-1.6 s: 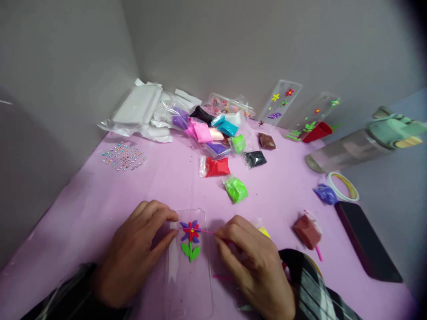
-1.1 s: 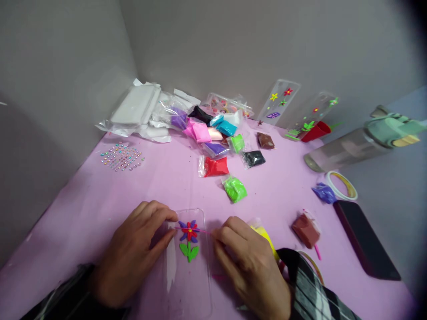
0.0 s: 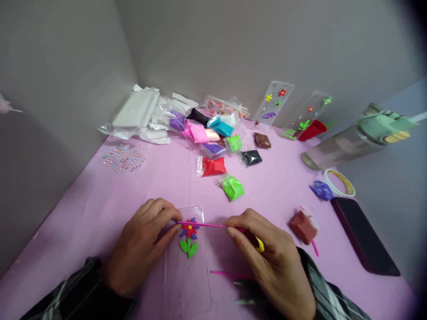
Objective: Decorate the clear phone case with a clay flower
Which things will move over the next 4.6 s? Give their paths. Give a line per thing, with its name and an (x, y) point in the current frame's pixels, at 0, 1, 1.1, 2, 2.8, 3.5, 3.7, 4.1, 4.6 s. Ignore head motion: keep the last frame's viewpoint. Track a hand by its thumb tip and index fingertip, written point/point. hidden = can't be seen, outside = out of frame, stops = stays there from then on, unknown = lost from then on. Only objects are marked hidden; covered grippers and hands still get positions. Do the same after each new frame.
pink plastic sculpting knife: (212, 226) (201, 232) (201, 232) (207, 233) (228, 301) (220, 308) (220, 309) (226, 309) (232, 309)
small purple clay petal: (180, 222) (180, 221) (180, 221) (179, 219) (175, 218) (172, 220) (172, 225) hidden hidden
left hand: (181, 223)/(183, 225) (177, 221)/(185, 220) (177, 221)/(185, 220) (176, 220)/(181, 221) (176, 221)/(179, 219) (170, 221)/(172, 229) (175, 226)/(175, 225) (170, 223)/(168, 237) (169, 220)/(165, 232)
right hand: (231, 229)/(225, 236) (229, 251)/(208, 241) (228, 251)/(208, 242) (233, 248)/(216, 240) (231, 290)/(238, 312) outside outside outside outside

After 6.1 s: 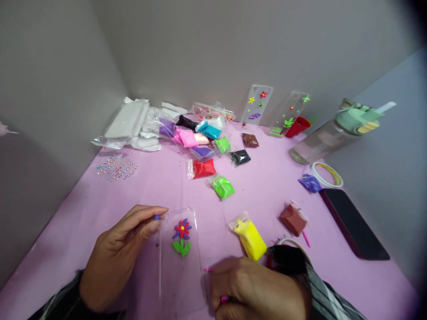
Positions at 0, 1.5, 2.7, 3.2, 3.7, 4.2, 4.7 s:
small purple clay petal: (157, 218) hidden (158, 229) (162, 222) (167, 224) (174, 224) (176, 224)
left hand: (160, 221)/(166, 215) (158, 222)/(159, 222) (158, 223)/(155, 235) (161, 222)/(161, 227) (166, 225)/(168, 223) (172, 223)/(179, 220) (173, 223)/(179, 219)

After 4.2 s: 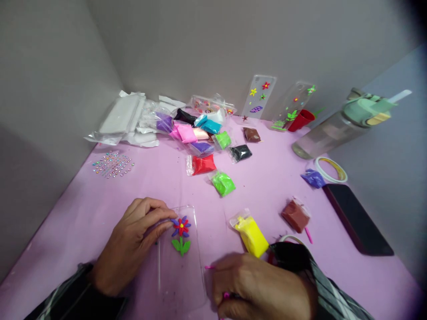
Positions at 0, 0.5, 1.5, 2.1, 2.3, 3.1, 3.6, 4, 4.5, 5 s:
pink plastic sculpting knife: (226, 295) (226, 296) (226, 296) (227, 296) (223, 305) (205, 300) (204, 317) (204, 317) (204, 317) outside
left hand: (170, 221)/(178, 217) (171, 221)/(178, 216) (170, 221)/(175, 221) (171, 224)/(177, 216) (167, 222)/(170, 213) outside (161, 229)/(163, 215) (162, 229)/(159, 216) (162, 231)/(160, 210) outside
right hand: (216, 315)/outside (217, 313)/(219, 319) (217, 313)/(219, 319) (216, 313)/outside (217, 297)/(225, 302) (233, 221)/(224, 216) (202, 233)/(194, 237) (204, 224)/(194, 216) (225, 307)/(213, 310) outside

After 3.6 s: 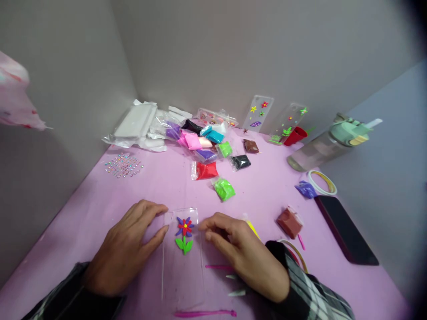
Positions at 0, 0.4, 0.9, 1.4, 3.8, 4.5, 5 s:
clear phone case with red and purple clay flower: (183, 253) (183, 253) (179, 254) (180, 251) (180, 251) (180, 251) (171, 253)
pink plastic sculpting knife: (204, 313) (204, 313) (204, 313) outside (209, 206) (196, 289) (196, 289)
left hand: (168, 227)/(169, 214) (169, 227)/(166, 215) (171, 227)/(168, 209) outside unknown
right hand: (207, 231)/(199, 235) (207, 225)/(198, 217) (225, 299)/(215, 301) outside (201, 198)/(196, 209) (201, 283)/(190, 275) (207, 260)/(193, 250)

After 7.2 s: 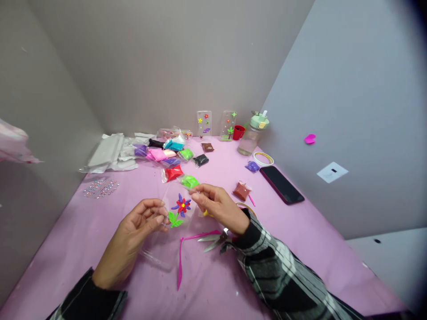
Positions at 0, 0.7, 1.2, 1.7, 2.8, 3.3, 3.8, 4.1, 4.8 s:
clear phone case with red and purple clay flower: (167, 228) (170, 218) (171, 218) (170, 211) (170, 216) (170, 224) (164, 226) (152, 228) (152, 215)
pink plastic sculpting knife: (180, 264) (180, 264) (180, 264) (180, 264) (180, 264) (180, 264) (180, 264) (183, 263) (174, 244)
small purple clay petal: (180, 197) (177, 197) (180, 198) (175, 197) (178, 199) (178, 198) (168, 193) (157, 197) (159, 206)
left hand: (167, 214)/(165, 206) (163, 212)/(161, 205) (164, 215)/(161, 210) (163, 216)/(159, 217) (165, 218)/(162, 219) (167, 218)/(163, 219) (159, 213)/(155, 209) (148, 212)/(143, 202) (161, 224)/(157, 243)
right hand: (191, 195)/(189, 198) (195, 190)/(192, 194) (189, 198)/(189, 197) (187, 202)/(186, 195) (188, 203)/(187, 202) (187, 204)/(186, 203) (195, 199)/(194, 203) (185, 243)/(185, 245) (176, 228)/(177, 236)

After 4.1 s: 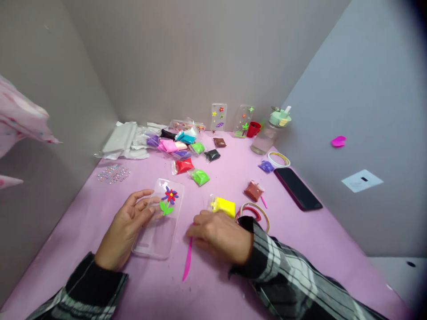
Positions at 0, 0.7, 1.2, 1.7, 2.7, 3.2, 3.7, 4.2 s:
clear phone case with red and purple clay flower: (161, 219) (162, 206) (162, 206) (162, 206) hidden hidden hidden (166, 208)
pink plastic sculpting knife: (189, 256) (179, 222) (170, 206) (183, 206) (182, 177) (181, 179) (184, 177) (186, 182)
small purple clay petal: (167, 188) (168, 197) (168, 197) (168, 197) (168, 197) (168, 197) (168, 197) hidden
left hand: (159, 203)/(154, 193) (171, 216)/(166, 235) (175, 217)/(175, 220) (169, 206)/(171, 224) unknown
right hand: (193, 238)/(193, 240) (187, 223)/(187, 230) (172, 223)/(161, 227) (171, 203)/(177, 200) (179, 180)/(177, 190) (179, 182)/(178, 191) (183, 178)/(181, 187) (183, 184)/(180, 192)

